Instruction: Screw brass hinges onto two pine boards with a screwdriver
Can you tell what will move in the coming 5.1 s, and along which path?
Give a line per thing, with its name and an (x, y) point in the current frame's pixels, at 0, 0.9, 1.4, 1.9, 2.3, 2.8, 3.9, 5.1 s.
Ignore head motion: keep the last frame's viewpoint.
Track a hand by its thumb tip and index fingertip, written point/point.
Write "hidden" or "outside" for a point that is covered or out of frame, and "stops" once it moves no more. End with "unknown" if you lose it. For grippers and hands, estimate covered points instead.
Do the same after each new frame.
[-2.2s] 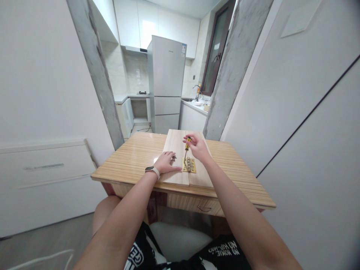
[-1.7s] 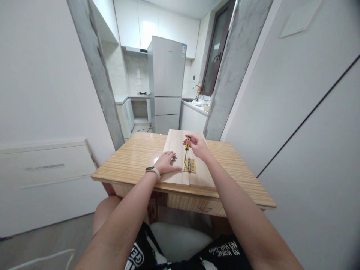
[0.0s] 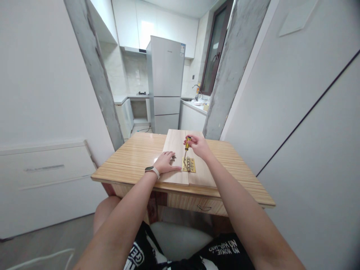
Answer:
yellow and black screwdriver: (187, 147) (188, 147) (193, 145) (211, 155) (211, 154) (211, 155) (199, 147) (196, 146)
small metal screw: hidden hidden (171, 156) (189, 157) (192, 161) stops
left hand: (181, 169)/(177, 154) (171, 161)/(172, 158) (171, 157)/(172, 158) (188, 157)/(190, 157) (190, 159)/(194, 161) (190, 159)/(194, 161) (191, 162)/(196, 158) (190, 163)/(194, 157)
right hand: (186, 141)/(185, 138) (188, 141)/(187, 137) (195, 140)/(192, 134) (213, 147)/(213, 143) (214, 149)/(212, 143) (214, 149)/(212, 143) (202, 141)/(200, 137) (196, 139)/(193, 136)

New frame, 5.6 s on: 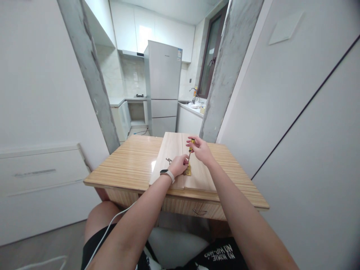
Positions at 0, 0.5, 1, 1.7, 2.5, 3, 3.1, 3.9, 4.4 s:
left hand: (186, 165)/(190, 161) (186, 165)/(190, 161) (186, 165)/(190, 161) (193, 158)/(191, 151) (193, 154)/(195, 150) (196, 153)/(195, 150) (195, 153)/(196, 151) (197, 155)/(197, 150) (194, 155)/(197, 151)
right hand: (189, 142)/(188, 138) (188, 144)/(193, 142) (191, 144)/(191, 140) (190, 144)/(195, 144) (194, 146)/(190, 144) (190, 145)/(194, 146) (192, 146)/(191, 143) (193, 145)/(196, 147) (196, 148)/(189, 144)

